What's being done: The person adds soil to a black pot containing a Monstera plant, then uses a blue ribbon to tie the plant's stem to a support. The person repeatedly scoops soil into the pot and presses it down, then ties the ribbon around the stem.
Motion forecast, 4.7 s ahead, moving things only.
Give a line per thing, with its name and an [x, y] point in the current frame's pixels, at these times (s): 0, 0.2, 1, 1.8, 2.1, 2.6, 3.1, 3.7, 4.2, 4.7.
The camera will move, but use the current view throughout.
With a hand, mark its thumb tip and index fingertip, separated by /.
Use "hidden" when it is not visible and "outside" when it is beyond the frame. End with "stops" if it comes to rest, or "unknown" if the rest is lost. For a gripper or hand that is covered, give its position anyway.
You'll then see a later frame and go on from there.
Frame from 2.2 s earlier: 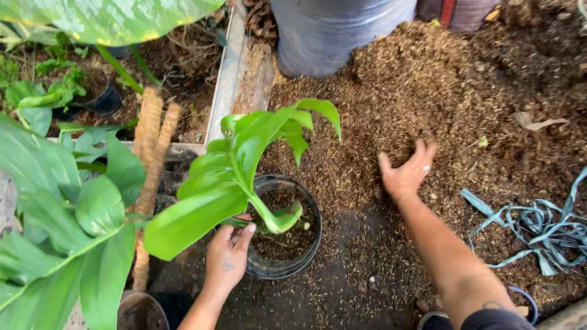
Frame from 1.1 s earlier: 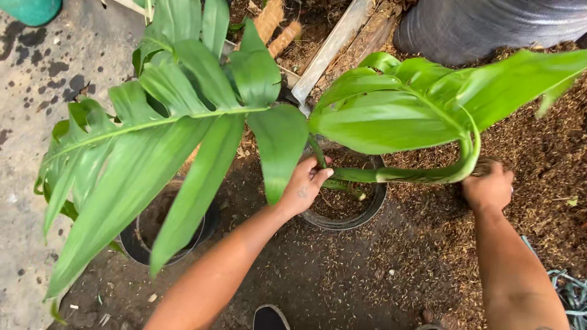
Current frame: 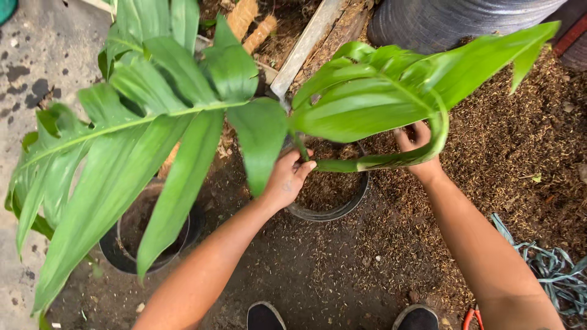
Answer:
Monstera plant with large split leaves: [307, 133] [298, 138] [274, 141] [286, 147] [294, 137] [297, 135] [289, 145] [230, 150] [230, 145] [224, 122]
left hand: [314, 163]/[311, 155] [304, 165]/[299, 161] [294, 166]/[293, 156] [296, 166]/[296, 157] [303, 163]/[302, 157] [304, 157]/[300, 148] [299, 163]/[298, 157] [274, 175]/[272, 167] [279, 174]/[279, 164] [254, 176]/[255, 165]
right hand: [393, 133]/[399, 114] [383, 181]/[392, 149] [377, 173]/[394, 145] [392, 168]/[411, 139] [403, 167]/[422, 155] [339, 121]/[328, 119] [391, 131]/[394, 117] [440, 185]/[479, 193] [447, 204]/[471, 217] [467, 126]/[475, 123]

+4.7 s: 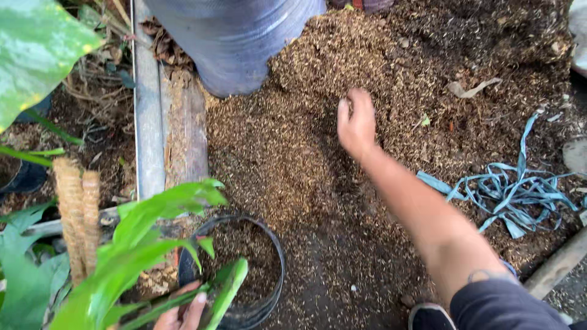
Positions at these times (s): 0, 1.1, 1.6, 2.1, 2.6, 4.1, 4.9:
Monstera plant with large split leaves: [133, 270] [129, 255] [134, 302] [118, 306] [106, 294] [126, 329] [119, 313]
left hand: [203, 291]/[198, 277] [205, 279]/[202, 270] [210, 285]/[205, 273] [214, 259]/[207, 248] [216, 248]/[209, 244] [215, 267]/[212, 253] [210, 270]/[205, 259]
right hand: [344, 104]/[350, 95] [360, 145]/[373, 138] [307, 187]/[319, 146] [310, 201]/[298, 158] [310, 152]/[318, 130] [288, 181]/[289, 159] [305, 199]/[301, 177]

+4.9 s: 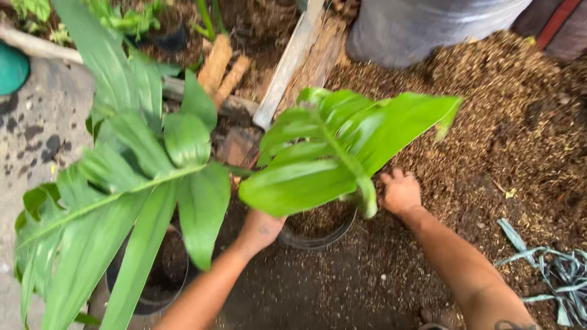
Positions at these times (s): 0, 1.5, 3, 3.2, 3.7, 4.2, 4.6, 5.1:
Monstera plant with large split leaves: [271, 188] [259, 181] stops
left hand: [290, 204]/[290, 193] [393, 233]/[371, 208] [289, 194]/[278, 185] [291, 195]/[276, 180] [304, 212]/[294, 187] [284, 206]/[277, 189] [278, 200]/[284, 191] [288, 219]/[290, 190]
right hand: [377, 197]/[383, 177] [457, 215]/[479, 207] [346, 197]/[361, 176] [317, 216]/[343, 188] [332, 210]/[334, 187] [336, 140]/[337, 125] [310, 159]/[311, 151] [327, 173]/[328, 165]

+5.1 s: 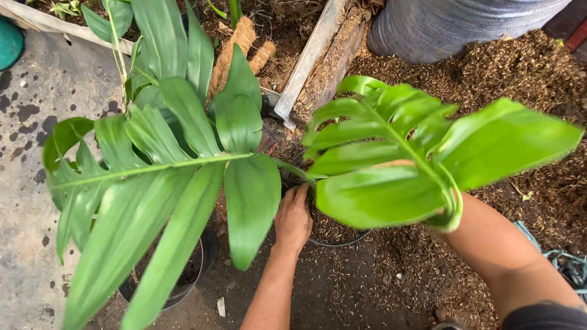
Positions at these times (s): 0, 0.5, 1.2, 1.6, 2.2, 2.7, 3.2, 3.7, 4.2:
left hand: [304, 215]/[306, 185] [311, 194]/[312, 177] [303, 186]/[310, 185] [310, 198]/[315, 186] [300, 194]/[300, 186] [302, 181]/[307, 179] [297, 213]/[295, 216] [407, 284]/[378, 242] [391, 221]/[353, 200]
right hand: [346, 169]/[345, 161] [356, 159]/[356, 148] [365, 177]/[364, 167] [366, 221]/[365, 215] [321, 254]/[317, 239] [307, 244]/[304, 228] [402, 244]/[407, 236] [492, 154]/[509, 142] [448, 146]/[472, 142]

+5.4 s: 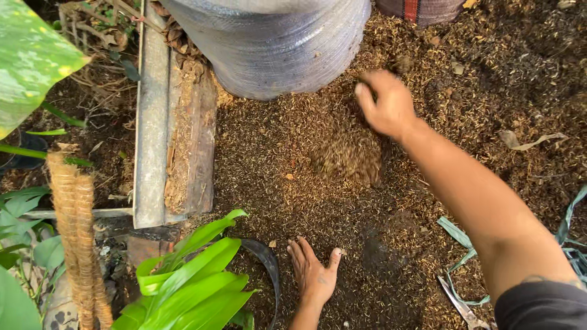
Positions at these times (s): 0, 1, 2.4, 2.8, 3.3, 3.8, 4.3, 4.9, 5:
left hand: [339, 246]/[297, 235] [306, 241]/[277, 241] [288, 275]/[294, 259] [210, 296]/[218, 268] [216, 277]/[189, 261] [248, 285]/[212, 262] [235, 283]/[215, 255] [245, 289]/[212, 265] [238, 289]/[208, 264]
right hand: [358, 90]/[363, 76] [346, 178]/[348, 149] [336, 242]/[333, 228] [282, 254]/[266, 246] [255, 313]/[241, 293] [264, 303]/[249, 278] [279, 237]/[260, 221] [277, 259]/[279, 256] [280, 264]/[280, 260]

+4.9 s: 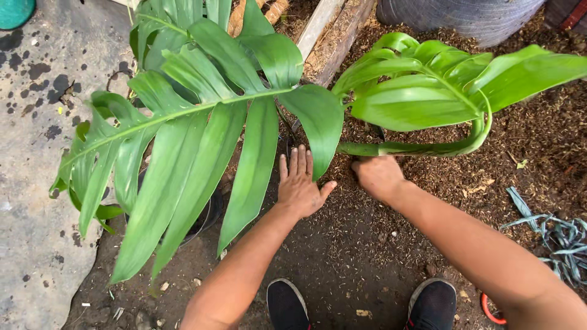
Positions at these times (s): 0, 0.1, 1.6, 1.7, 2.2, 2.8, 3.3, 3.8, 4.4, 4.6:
left hand: [329, 181]/[306, 153] [325, 176]/[305, 149] [332, 217]/[326, 196] [335, 214]/[330, 201] [364, 220]/[363, 188] [305, 172]/[303, 157] [312, 154]/[313, 128] [333, 159]/[333, 141] [338, 156]/[336, 135] [335, 164]/[335, 137]
right hand: [364, 172]/[363, 172] [365, 175]/[364, 174] [354, 218]/[355, 195] [363, 213]/[368, 201] [418, 127]/[427, 107] [449, 71]/[430, 65] [397, 77]/[356, 80] [424, 91]/[380, 99] [409, 111]/[364, 103] [416, 105]/[368, 93]

